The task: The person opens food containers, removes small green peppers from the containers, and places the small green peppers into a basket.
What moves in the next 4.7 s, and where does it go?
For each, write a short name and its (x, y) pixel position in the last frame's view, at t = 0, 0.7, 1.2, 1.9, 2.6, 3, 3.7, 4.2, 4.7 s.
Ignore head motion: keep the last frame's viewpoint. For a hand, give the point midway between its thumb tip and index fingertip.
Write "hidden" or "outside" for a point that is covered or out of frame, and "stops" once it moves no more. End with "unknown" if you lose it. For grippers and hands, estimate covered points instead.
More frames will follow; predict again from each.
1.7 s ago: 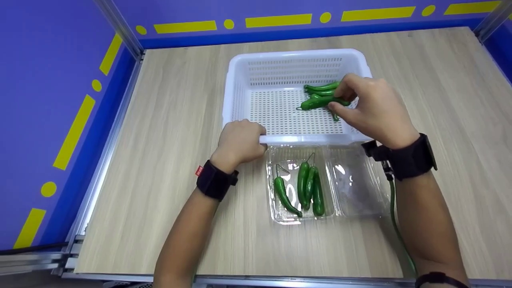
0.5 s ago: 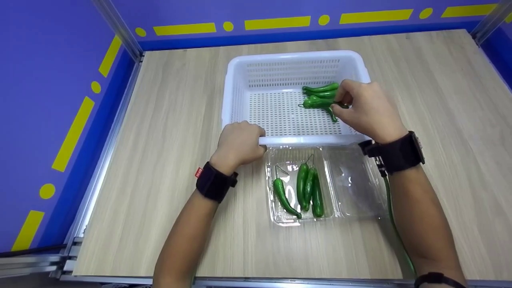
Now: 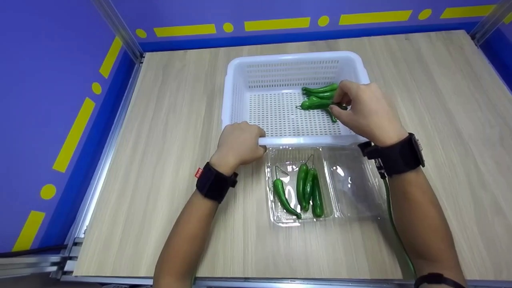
small green pepper: (319, 104) (320, 118) (320, 120) (321, 118) (320, 118) (321, 120) (324, 111) (319, 107) (320, 112)
right hand: (338, 108) (336, 120) (337, 123) (338, 122) (339, 120) (339, 121) (345, 108) (337, 102) (341, 112)

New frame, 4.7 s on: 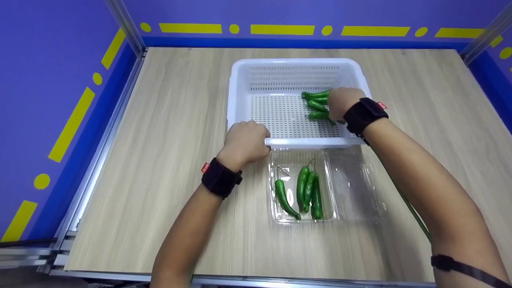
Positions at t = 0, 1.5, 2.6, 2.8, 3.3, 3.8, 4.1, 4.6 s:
right hand: (341, 116) (333, 111) (329, 97) (326, 94) (332, 92) (333, 103) (326, 119) (312, 148)

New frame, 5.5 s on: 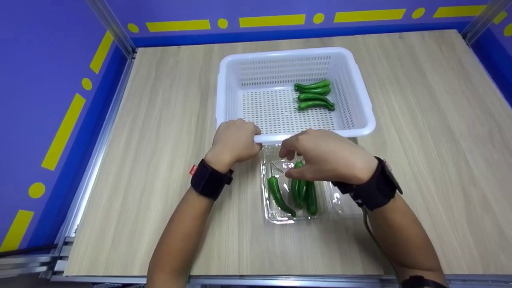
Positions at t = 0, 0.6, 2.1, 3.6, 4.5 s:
small green pepper: (278, 198) (278, 198) (271, 185) (275, 183) (278, 152)
right hand: (288, 171) (281, 176) (279, 186) (278, 187) (278, 157)

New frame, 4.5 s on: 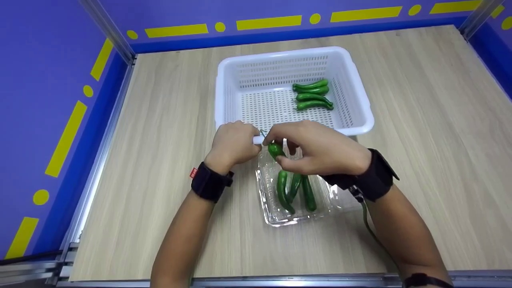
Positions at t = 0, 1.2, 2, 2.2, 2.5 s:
small green pepper: (277, 152) (286, 134) (293, 113) (296, 107) (301, 103)
right hand: (277, 157) (285, 138) (297, 116) (298, 112) (301, 108)

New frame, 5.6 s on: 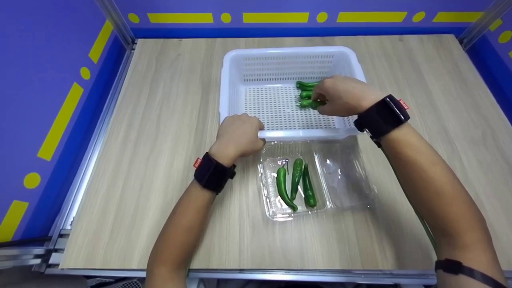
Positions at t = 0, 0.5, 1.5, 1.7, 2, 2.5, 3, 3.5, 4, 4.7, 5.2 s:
small green pepper: (313, 104) (309, 107) (309, 112) (309, 114) (308, 112) (308, 113) (310, 113) (310, 112) (312, 111) (322, 110) (322, 110)
right hand: (323, 111) (323, 112) (317, 116) (315, 118) (318, 114) (318, 114) (319, 114) (319, 111) (316, 111) (313, 98) (324, 80)

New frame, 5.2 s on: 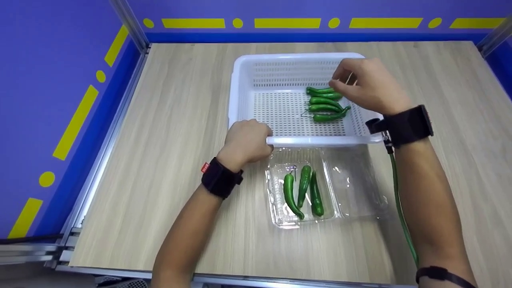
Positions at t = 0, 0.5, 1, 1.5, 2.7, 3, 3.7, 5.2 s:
right hand: (335, 87) (345, 82) (354, 84) (338, 116) (299, 167) (292, 177) (286, 182) (294, 182)

